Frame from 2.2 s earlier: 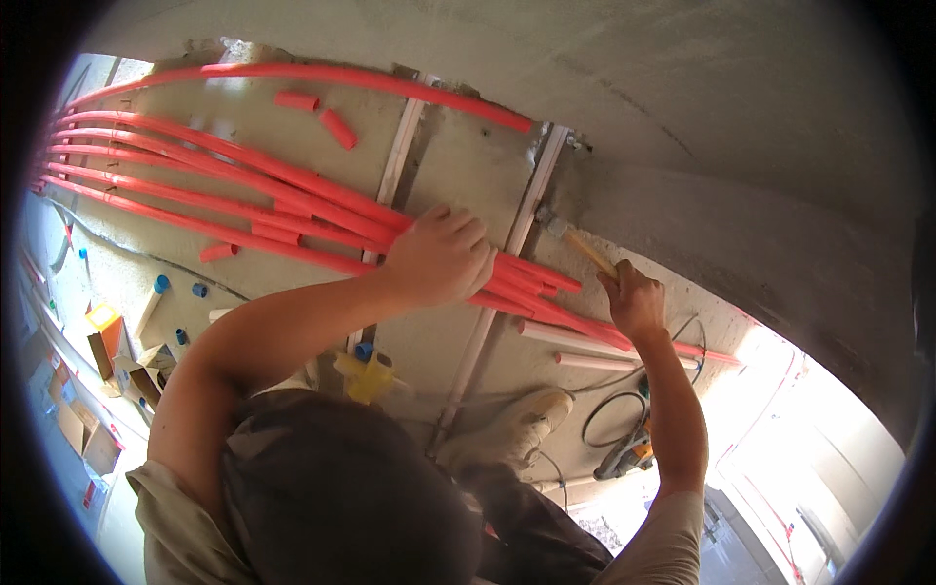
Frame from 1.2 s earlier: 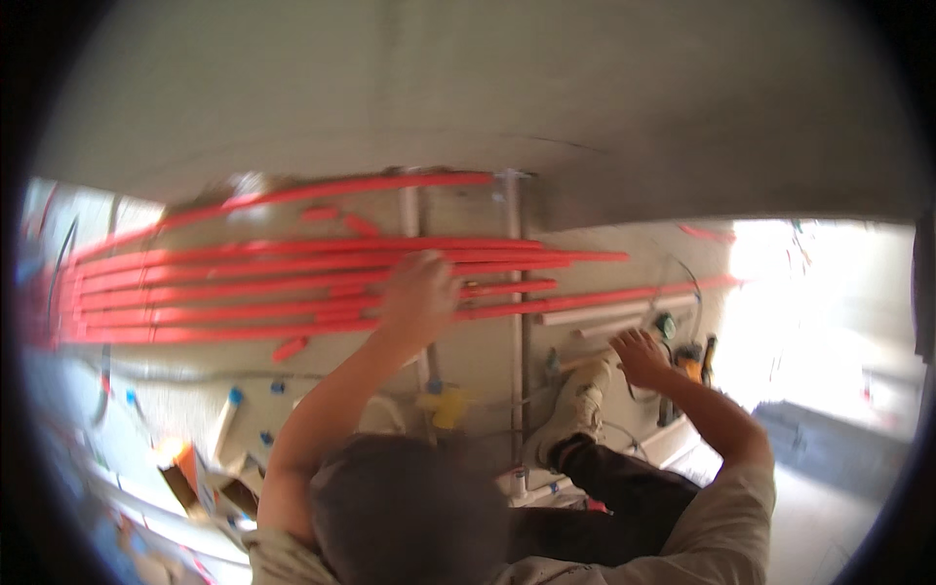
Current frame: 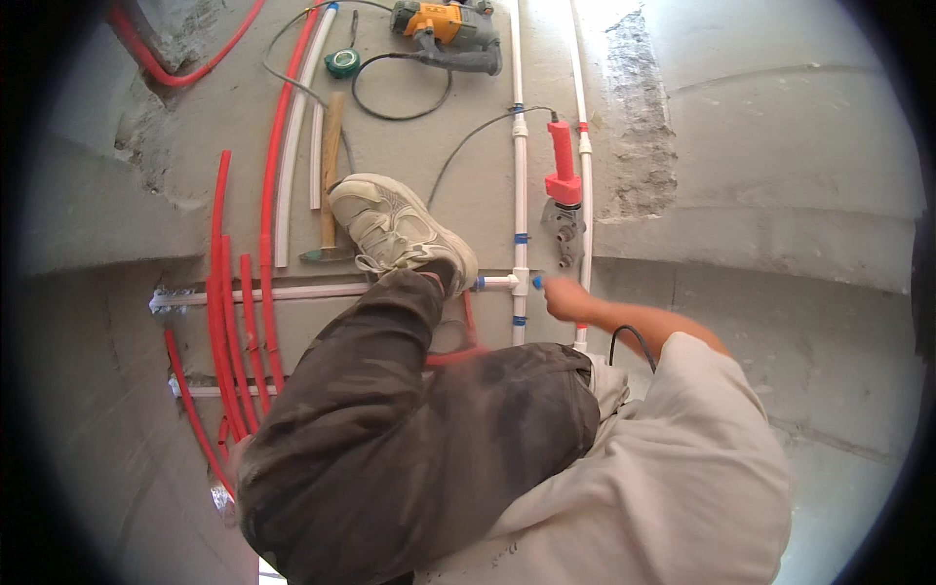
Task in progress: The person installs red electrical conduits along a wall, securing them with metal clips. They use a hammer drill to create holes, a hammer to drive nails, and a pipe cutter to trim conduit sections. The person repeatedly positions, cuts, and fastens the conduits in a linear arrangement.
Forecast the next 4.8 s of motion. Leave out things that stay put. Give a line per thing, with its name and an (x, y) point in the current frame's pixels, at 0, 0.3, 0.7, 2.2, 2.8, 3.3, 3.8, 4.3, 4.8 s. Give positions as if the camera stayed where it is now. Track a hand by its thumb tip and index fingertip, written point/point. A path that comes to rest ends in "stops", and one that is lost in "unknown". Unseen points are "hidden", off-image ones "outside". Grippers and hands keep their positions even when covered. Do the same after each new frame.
small blue plastic ring clip: hidden hidden hidden (352, 482) (312, 511) (297, 508) (271, 460) (249, 409) (199, 282)
left hand: (249, 438)/(246, 433) (261, 444)/(258, 440) (275, 450)/(272, 445) (358, 477)/(355, 483) (323, 503)/(317, 515) (306, 506)/(301, 506) (216, 549)/(209, 544) (258, 412)/(241, 407) (231, 322)/(220, 322)
right hand: (549, 297)/(550, 291) (541, 301)/(547, 293) (559, 363)/(562, 355) (192, 381)/(186, 365) (313, 510)/(301, 519) (297, 508)/(283, 515) (216, 538)/(214, 523) (249, 418)/(239, 410) (204, 274)/(193, 277)

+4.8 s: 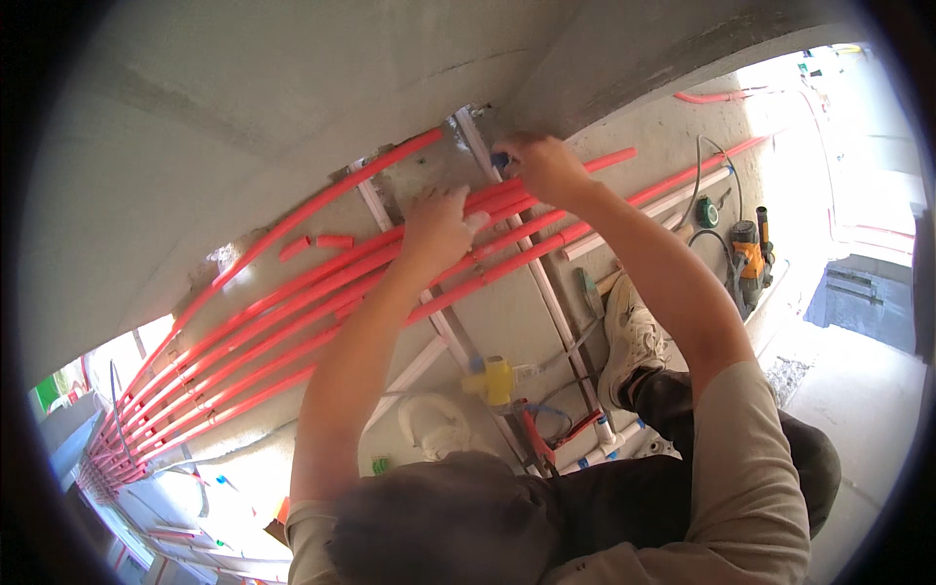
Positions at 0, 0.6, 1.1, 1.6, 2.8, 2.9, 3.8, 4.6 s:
brown cardboard box of nails: (349, 533) (349, 533) (349, 533) (349, 533) (349, 533) (349, 533) (345, 539) (289, 584)
small blue plastic ring clip: (500, 159) (497, 187) (492, 188) (483, 181) hidden hidden hidden hidden
left hand: (478, 215)/(464, 197) (495, 235)/(479, 205) (501, 234)/(485, 189) (495, 223)/(485, 189) (448, 510)/(442, 512) (444, 525)/(439, 530) (401, 518)/(383, 524) (348, 529)/(322, 527)
right hand: (513, 164)/(503, 149) (510, 191)/(500, 183) (511, 189)/(501, 187) (497, 182)/(495, 173) (477, 188)/(476, 172) (446, 260)/(440, 242) (555, 208)/(541, 179) (718, 344)/(712, 316)

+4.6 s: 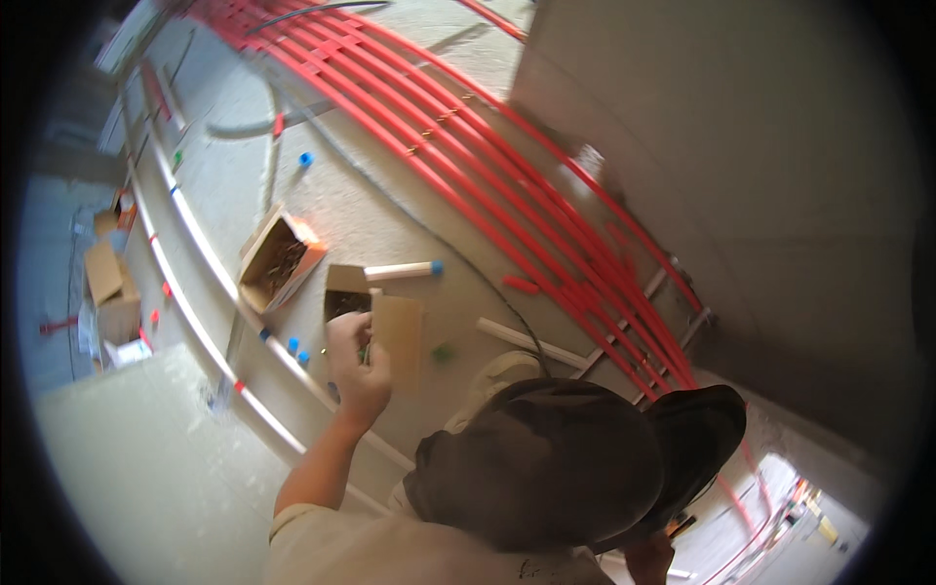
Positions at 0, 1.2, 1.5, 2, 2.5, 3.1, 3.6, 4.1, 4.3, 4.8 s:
red pipe cutter: (544, 470) (544, 470) (576, 457) (619, 436) (668, 388) (661, 395) (637, 374) (639, 377) (640, 378) (636, 389)
brown cardboard box of nails: (369, 325) hidden hidden hidden (644, 414) stops
short red conduit piece: hidden (566, 414) (582, 412) (604, 409) (641, 387) (642, 369) (658, 340) (647, 349) (646, 349) (641, 362)
left hand: (380, 349)/(375, 321) (574, 404)/(574, 403) (493, 439)/(498, 442) (593, 427)/(591, 428) (640, 395)/(638, 388) (640, 379)/(639, 377) (658, 347)/(662, 335) (643, 357)/(652, 345) (641, 357)/(652, 345) (641, 371)/(647, 358)
right hand: (628, 534)/(637, 521) (573, 480)/(571, 476) (589, 483)/(588, 478) (635, 499)/(646, 490) (647, 407)/(671, 373) (637, 409)/(643, 375) (611, 398)/(637, 365) (611, 399)/(638, 366) (612, 398)/(637, 366) (610, 406)/(621, 384)

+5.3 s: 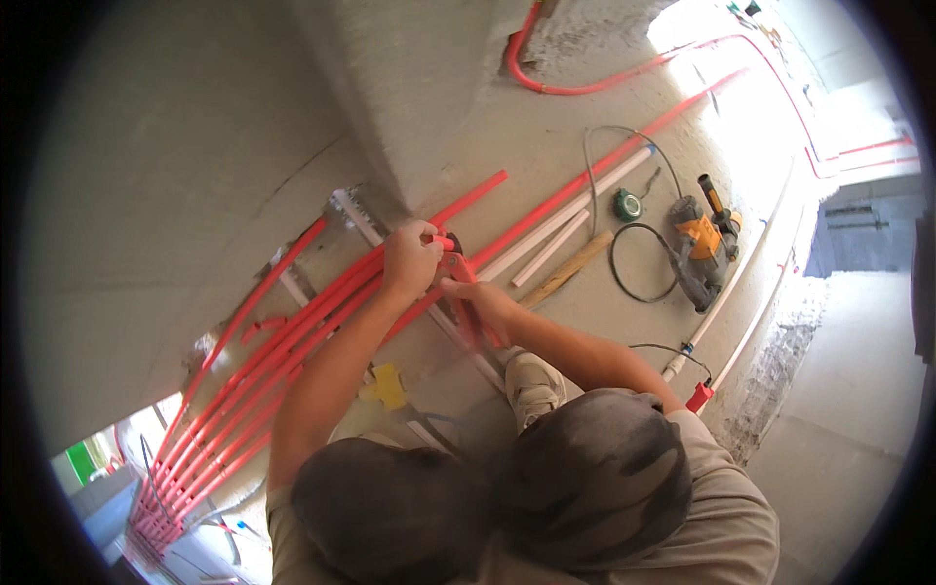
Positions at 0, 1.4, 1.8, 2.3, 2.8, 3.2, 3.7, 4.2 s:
red pipe cutter: (464, 285) (466, 270) (474, 267) (467, 310) (460, 314) (538, 178) (559, 122) (535, 131)
short red conduit piece: (437, 241) (453, 233) (441, 220) (412, 267) (420, 278) (386, 277) (410, 289) (430, 300)
left hand: (435, 244)/(436, 237) (445, 235)/(444, 229) (441, 226)/(438, 220) (418, 277)/(428, 250) (420, 292)/(428, 264) (383, 269)/(389, 260) (416, 301)/(420, 303) (425, 272)/(442, 285)
right hand: (442, 284)/(453, 307) (441, 294)/(445, 297) (450, 285)/(457, 289) (470, 349)/(453, 311) (460, 350)/(462, 329) (533, 217)/(542, 212) (569, 142)/(571, 134) (549, 149)/(545, 138)

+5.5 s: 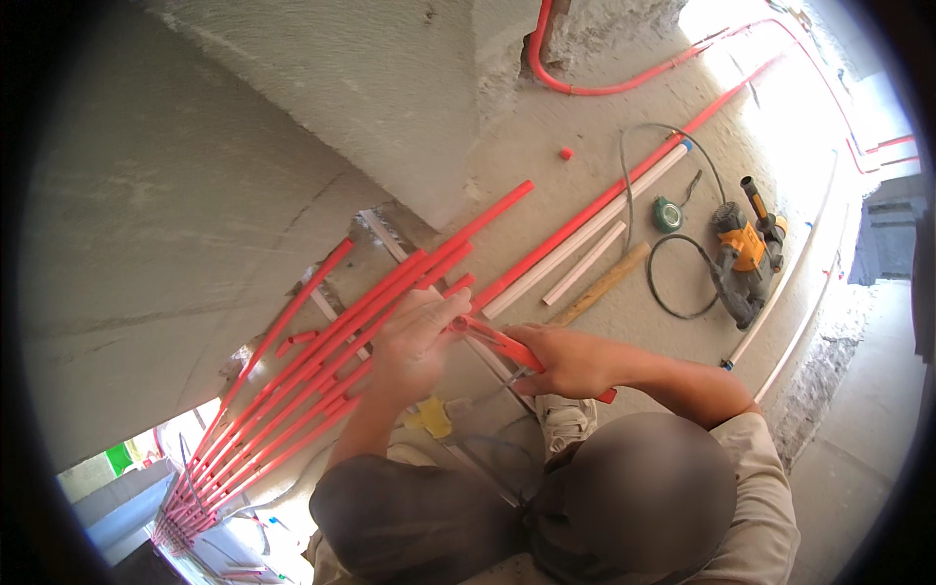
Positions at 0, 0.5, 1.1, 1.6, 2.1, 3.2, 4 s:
red pipe cutter: (512, 348) (551, 234) (541, 244) (501, 350) (483, 366) (573, 277) (573, 277)
short red conduit piece: hidden (375, 297) (461, 321) hidden hidden hidden (340, 408)
small red conduit ring: (566, 154) (566, 154) (492, 250) (417, 348) (404, 368) hidden (339, 385)
left hand: (458, 327)/(465, 294) (378, 294)/(380, 285) (487, 324)/(482, 289) (426, 349)/(417, 329) (413, 364)/(416, 344) (391, 364)/(395, 371) (354, 388)/(329, 381)
right hand: (516, 389)/(501, 335) (546, 263)/(557, 247) (521, 289)/(522, 261) (507, 394)/(492, 344) (487, 411)/(477, 363) (411, 374)/(388, 362) (355, 366)/(348, 367)

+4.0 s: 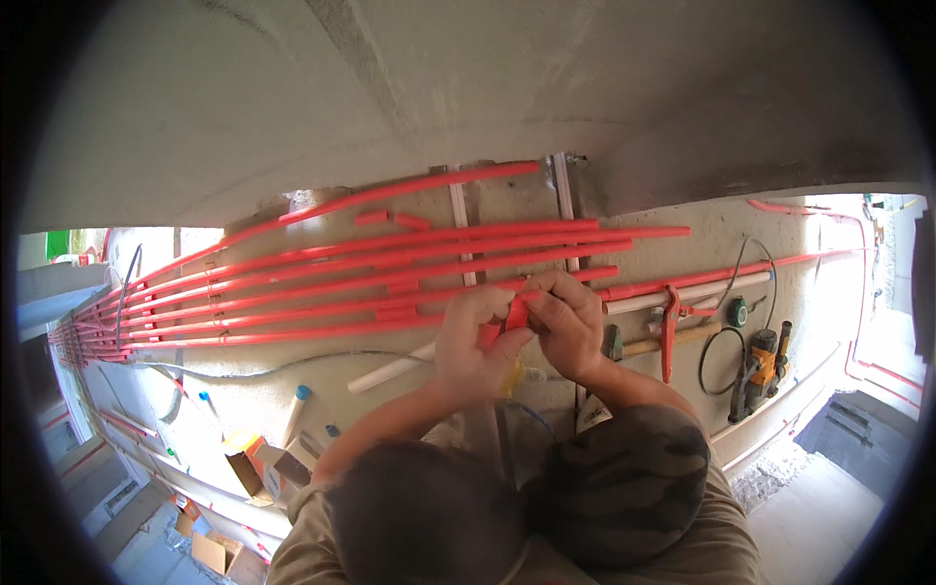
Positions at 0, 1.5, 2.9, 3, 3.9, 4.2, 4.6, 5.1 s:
short red conduit piece: (488, 335) hidden hidden hidden (404, 513) (376, 513) (382, 507) (368, 497)
small red conduit ring: (518, 312) (458, 233) (462, 239) (463, 237) hidden hidden hidden hidden
left hand: (515, 321)/(504, 301) (452, 239)/(451, 226) (452, 240)/(456, 232) (451, 237)/(458, 229) (416, 516)/(410, 506) (384, 508)/(378, 502) (385, 505)/(380, 498) (356, 514)/(348, 512)
right hand: (533, 299)/(522, 295) (484, 250)/(485, 243) (470, 240)/(478, 230) (470, 237)/(478, 228) (602, 309)/(597, 295) (608, 313)/(604, 300) (617, 320)/(613, 309) (619, 330)/(616, 320)

